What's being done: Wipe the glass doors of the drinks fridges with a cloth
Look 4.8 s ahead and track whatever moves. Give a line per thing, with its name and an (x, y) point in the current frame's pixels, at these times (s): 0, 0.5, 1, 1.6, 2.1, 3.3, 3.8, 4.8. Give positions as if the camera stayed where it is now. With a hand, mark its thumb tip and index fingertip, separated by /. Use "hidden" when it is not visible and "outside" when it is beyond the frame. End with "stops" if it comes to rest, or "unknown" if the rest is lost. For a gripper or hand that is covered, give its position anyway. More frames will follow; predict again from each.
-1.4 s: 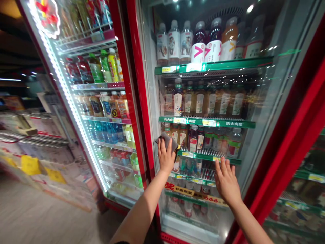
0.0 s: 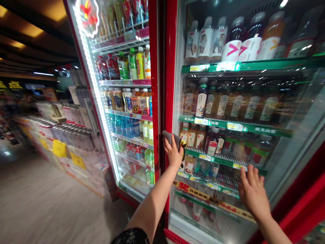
gray and yellow cleaning cloth: (173, 141) (179, 119) (201, 127) (215, 133) (228, 138) (249, 140) (277, 142) outside
left hand: (179, 147)/(172, 136) (186, 126)/(180, 114) (203, 136)/(205, 122) (216, 142)/(228, 130) (227, 150)/(243, 139) (215, 142)/(224, 132) (215, 141)/(228, 133) (218, 140)/(229, 132)
right hand: (241, 184)/(243, 169) (242, 183)/(242, 169) (244, 182)/(241, 168) (248, 183)/(241, 164) (251, 180)/(245, 162) (230, 144)/(229, 133) (257, 144)/(252, 132) (316, 145)/(314, 128)

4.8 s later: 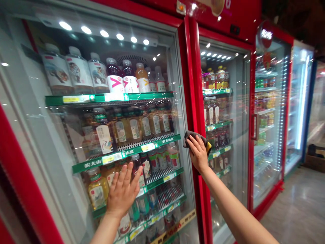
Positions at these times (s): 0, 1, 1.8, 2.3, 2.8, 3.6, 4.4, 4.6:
gray and yellow cleaning cloth: (197, 142) (184, 132) (184, 143) (171, 142) (161, 139) (157, 146) (118, 168) (117, 158)
left hand: (140, 180)/(143, 169) (140, 181)/(142, 169) (139, 182)/(142, 170) (139, 184)/(142, 171) (139, 185)/(142, 172) (135, 197)/(140, 182) (129, 210)/(135, 194) (129, 210)/(136, 194)
right hand: (192, 147)/(186, 138) (180, 138)/(179, 127) (175, 148)/(173, 139) (161, 148)/(157, 140) (152, 146)/(145, 138) (151, 156)/(137, 155) (114, 183)/(94, 188) (111, 171)/(91, 173)

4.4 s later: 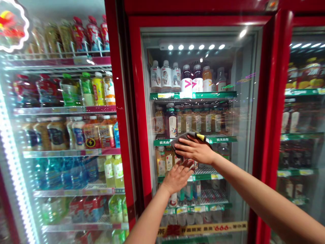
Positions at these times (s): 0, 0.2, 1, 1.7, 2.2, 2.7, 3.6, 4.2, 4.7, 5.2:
gray and yellow cleaning cloth: (190, 144) (191, 136) (155, 145) (150, 158) (155, 138) (173, 130) (199, 129) (229, 126) (239, 132) (248, 132)
left hand: (187, 180)/(193, 170) (188, 179)/(195, 170) (188, 182)/(195, 172) (189, 184)/(193, 177) (188, 182)/(195, 173) (187, 179)/(195, 170) (188, 179)/(194, 168) (188, 176)/(195, 166) (187, 175)/(195, 166) (197, 170)/(203, 158)
right hand: (186, 153)/(176, 152) (185, 144)/(175, 142) (153, 160)/(145, 161) (147, 171)/(142, 171) (154, 150)/(142, 147) (169, 142)/(158, 137) (193, 137)/(184, 130) (219, 129)/(219, 118) (231, 133)/(233, 122) (239, 129)/(243, 118)

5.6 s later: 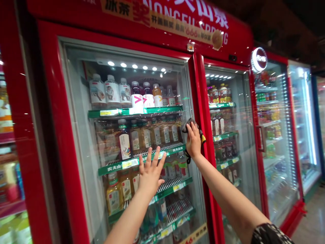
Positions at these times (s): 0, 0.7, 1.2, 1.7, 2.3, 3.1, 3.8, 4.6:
gray and yellow cleaning cloth: (192, 134) (204, 129) (202, 117) (191, 119) (184, 136) (173, 127) (154, 143) (109, 152)
left hand: (164, 181)/(167, 154) (162, 184)/(165, 154) (161, 183)/(165, 154) (162, 183)/(166, 154) (163, 185)/(166, 155) (158, 188)/(158, 165) (151, 196)/(151, 174) (151, 197)/(151, 176)
right hand: (189, 135)/(186, 124) (199, 132)/(193, 125) (198, 118)/(191, 114) (187, 122)/(187, 111) (179, 141)/(173, 132) (164, 134)/(160, 125) (149, 156)/(137, 156) (101, 166)/(86, 168)

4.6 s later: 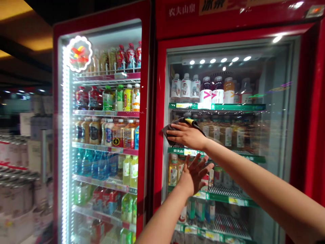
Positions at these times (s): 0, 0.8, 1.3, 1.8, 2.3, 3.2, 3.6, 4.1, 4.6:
gray and yellow cleaning cloth: (183, 131) (167, 136) (165, 123) (182, 111) (211, 101) (252, 110) (264, 113) (283, 119) (280, 131)
right hand: (177, 140)/(168, 138) (161, 147)/(155, 148) (157, 133)/(150, 129) (176, 121)/(167, 115) (197, 108)/(192, 97) (236, 115)/(236, 102) (249, 118)/(247, 106) (271, 121)/(277, 107) (275, 134)/(270, 121)

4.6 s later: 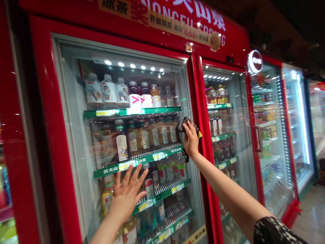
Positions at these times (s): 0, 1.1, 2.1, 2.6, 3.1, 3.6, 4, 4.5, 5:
gray and yellow cleaning cloth: (189, 130) (197, 106) (178, 106) (166, 111) (152, 115) (133, 116) (110, 131) (83, 131) (72, 125)
left hand: (148, 192)/(148, 171) (148, 192)/(147, 171) (149, 195)/(148, 172) (144, 197)/(148, 174) (146, 198)/(148, 175) (149, 200)/(148, 178) (151, 201)/(149, 179) (150, 204)/(148, 180) (149, 204)/(148, 181)
right hand: (187, 133)/(183, 124) (192, 109)/(187, 99) (168, 108)/(166, 98) (155, 114)/(153, 102) (143, 119)/(134, 115) (122, 126)/(111, 121) (102, 146)/(85, 148) (71, 149)/(50, 152) (55, 149)/(35, 148)

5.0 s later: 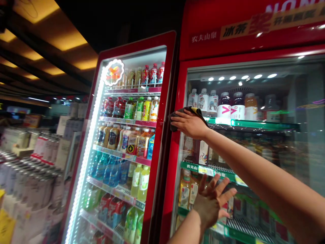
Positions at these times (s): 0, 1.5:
gray and yellow cleaning cloth: (187, 118) (199, 117)
right hand: (177, 131)/(170, 128) (189, 124)/(181, 117)

